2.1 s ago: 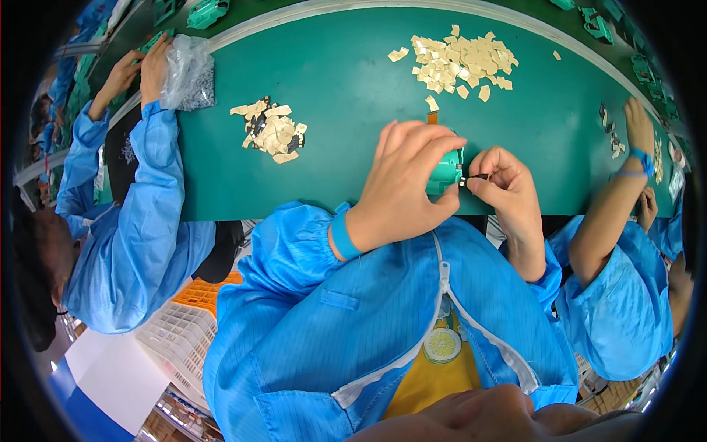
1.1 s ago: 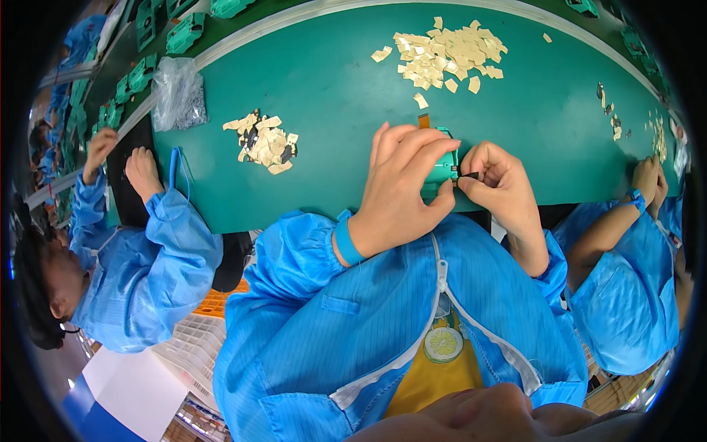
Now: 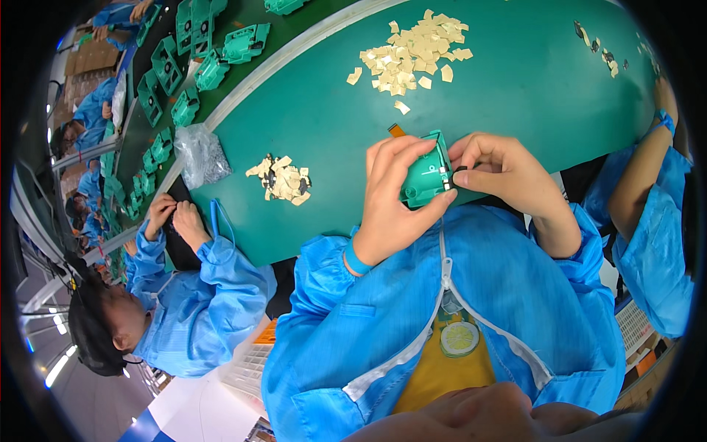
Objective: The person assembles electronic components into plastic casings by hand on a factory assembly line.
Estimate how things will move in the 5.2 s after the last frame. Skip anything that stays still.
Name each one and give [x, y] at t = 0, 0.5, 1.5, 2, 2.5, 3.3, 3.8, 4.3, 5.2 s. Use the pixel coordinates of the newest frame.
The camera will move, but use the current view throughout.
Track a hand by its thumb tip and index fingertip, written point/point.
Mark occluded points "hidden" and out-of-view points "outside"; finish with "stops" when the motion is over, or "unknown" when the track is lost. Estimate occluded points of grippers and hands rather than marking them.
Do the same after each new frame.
green plastic casing: [426, 171] [415, 175] [410, 177] [412, 120] outside outside stops
black adhesive flex strip: [456, 172] [438, 189] [427, 196] [442, 127] hidden hidden hidden hidden hidden
black adhesive flex strip: hidden hidden hidden hidden hidden [278, 166] [325, 91] [435, 30] [446, 43]
left hand: [445, 193]/[433, 144] [421, 208]/[411, 159] [413, 207]/[402, 163] [415, 169]/[389, 116] [329, 187]/[318, 172] [280, 171]/[273, 169] [317, 103]/[312, 93] [433, 40]/[425, 32] [439, 52]/[435, 47]
right hand: [459, 174]/[467, 168] [442, 192]/[448, 193] [433, 200]/[442, 189] [458, 106]/[447, 79] outside outside outside [447, 33]/[445, 37] [456, 47]/[452, 45]

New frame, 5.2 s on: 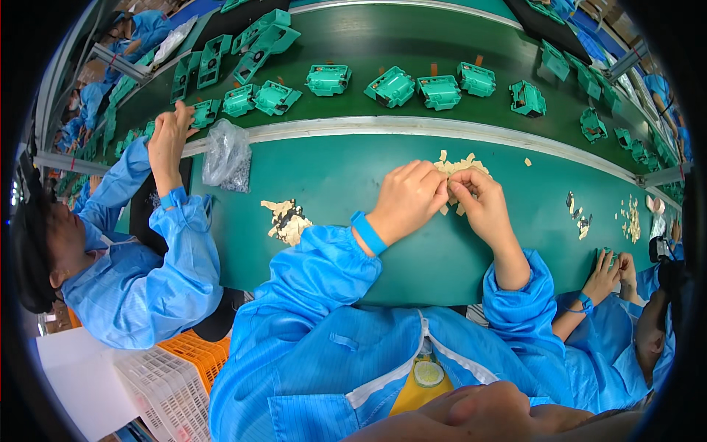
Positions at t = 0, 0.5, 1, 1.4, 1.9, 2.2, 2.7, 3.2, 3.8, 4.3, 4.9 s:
green plastic casing: [593, 125] [593, 125] [593, 125] [593, 125] [593, 125] [593, 125] [593, 125] [593, 125] [593, 125] [588, 118] [507, 231]
black adhesive flex strip: [449, 180] [460, 168] [457, 172] [463, 177] [467, 179] [472, 179] [487, 170] [484, 167] [512, 152] [505, 159] [495, 168]
left hand: [440, 185]/[440, 181] [436, 172]/[431, 170] [454, 179]/[449, 176] [456, 185]/[453, 182] [461, 187]/[459, 183] [465, 186]/[463, 182] [467, 175]/[467, 171] [479, 188]/[483, 185] [470, 215]/[477, 170] [487, 208]/[494, 180] [492, 175]/[494, 151]
right hand: [454, 185]/[451, 183] [470, 172]/[464, 167] [465, 181]/[467, 171] [466, 185]/[467, 181] [471, 186]/[473, 183] [481, 182]/[484, 180] [489, 173]/[488, 173] [489, 172]/[490, 189] [520, 156]/[518, 160] [567, 106]/[585, 102] [516, 214]/[499, 174]

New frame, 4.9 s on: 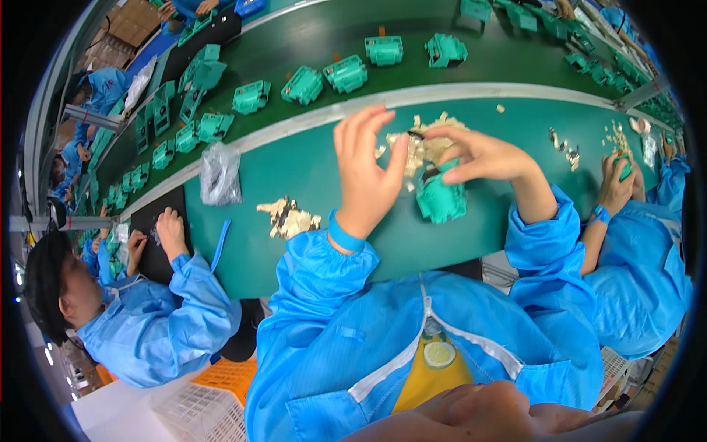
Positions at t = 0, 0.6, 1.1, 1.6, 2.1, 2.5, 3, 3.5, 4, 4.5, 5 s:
green plastic casing: [441, 194] [420, 201] [424, 225] [421, 231] [423, 230] [422, 229] [420, 228] [421, 229] [420, 230] [419, 231] [418, 235]
black adhesive flex strip: [416, 134] [470, 192] [450, 239] [446, 241] [452, 239] [449, 238] [447, 239] [446, 238] [444, 239] stops
left hand: [402, 143]/[393, 119] [412, 240]/[425, 201] [432, 247]/[431, 193] [430, 252]/[432, 212] [426, 249]/[428, 220] [425, 248]/[427, 222] [425, 249]/[427, 222] [425, 249]/[425, 223] [423, 247]/[425, 222] [420, 247]/[424, 222] [421, 256]/[419, 216]
right hand: [448, 175]/[428, 138] [475, 195]/[475, 189] [453, 232]/[460, 233] [449, 239]/[459, 237] [448, 244]/[456, 238] [442, 244]/[453, 239] [441, 244]/[451, 240] stops

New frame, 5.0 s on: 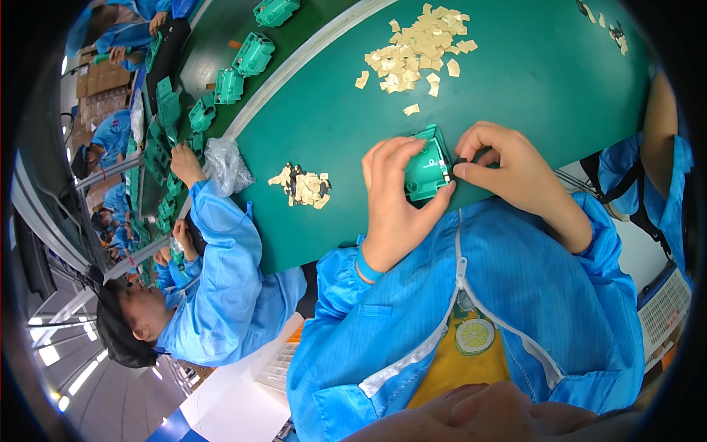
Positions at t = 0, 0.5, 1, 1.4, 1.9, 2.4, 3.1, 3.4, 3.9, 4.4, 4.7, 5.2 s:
green plastic casing: [426, 166] [430, 170] [426, 170] [425, 169] [423, 170] [422, 168] [400, 183] [392, 185] [368, 182] outside outside outside
black adhesive flex strip: [458, 164] [448, 182] [440, 190] [438, 190] [435, 190] [436, 185] [443, 177] [437, 177] hidden hidden hidden hidden
left hand: [443, 187]/[420, 142] [436, 204]/[424, 159] [419, 202]/[415, 166] [419, 203]/[414, 165] [426, 202]/[413, 165] [422, 200]/[413, 167] [431, 186]/[401, 146] [426, 188]/[403, 150] [435, 188]/[399, 146] [388, 189]/[349, 163] [350, 196]/[327, 182] [292, 190]/[288, 191]
right hand: [460, 170]/[469, 164] [452, 188]/[459, 189] [445, 195]/[453, 192] [445, 196]/[451, 194] [442, 194]/[449, 192] [442, 181]/[457, 159] [450, 149]/[433, 136] [443, 148]/[423, 138] [431, 167]/[423, 130] outside outside outside

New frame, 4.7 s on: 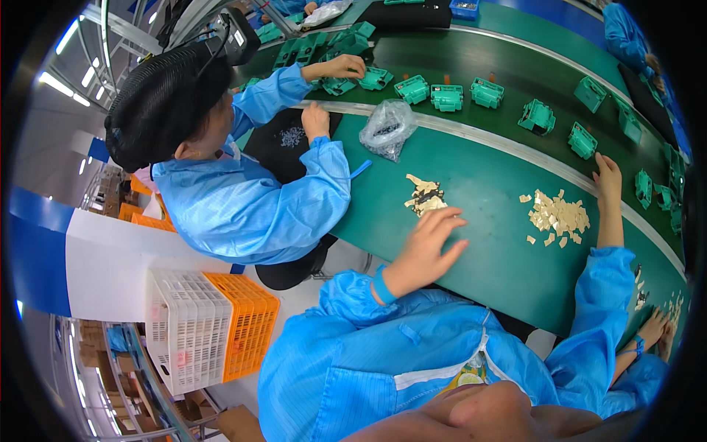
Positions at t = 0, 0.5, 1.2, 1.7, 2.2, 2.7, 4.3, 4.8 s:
black adhesive flex strip: hidden hidden [430, 184] [437, 187] [437, 183] [435, 180] [504, 187] [562, 220]
left hand: [463, 244]/[464, 223] [418, 198]/[413, 195] [433, 182]/[423, 180] [438, 186]/[431, 185] [436, 188]/[432, 182] [432, 182]/[429, 181] [501, 195]/[505, 182] [561, 223]/[563, 219]
right hand: [598, 155]/[599, 155] [598, 197]/[603, 190] [585, 201]/[586, 196] [583, 204]/[584, 199] [582, 210]/[582, 204] [583, 209]/[582, 205] [578, 207]/[577, 201] [565, 222]/[562, 221]

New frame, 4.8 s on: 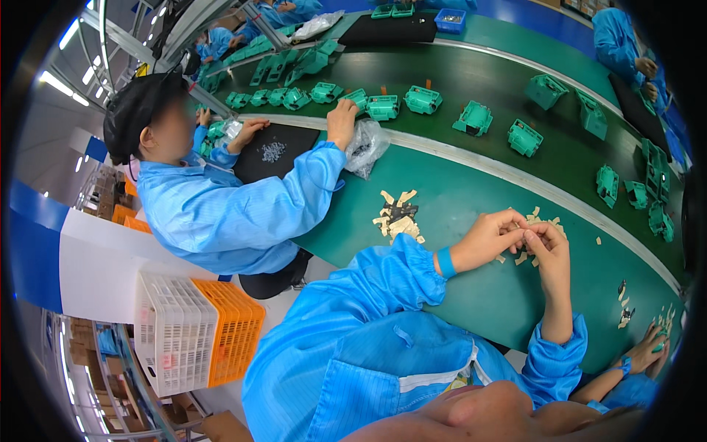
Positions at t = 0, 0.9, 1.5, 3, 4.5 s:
black adhesive flex strip: [525, 230] [533, 230] [531, 235] [546, 243] [547, 254]
left hand: [523, 233]/[527, 229] [525, 232]/[529, 220] [524, 231]/[526, 223] [537, 242]/[541, 235] [542, 255]/[539, 254]
right hand: [529, 231]/[526, 231] [541, 236]/[540, 229] [536, 242]/[534, 239] [552, 244]/[546, 244] [554, 253]/[551, 255]

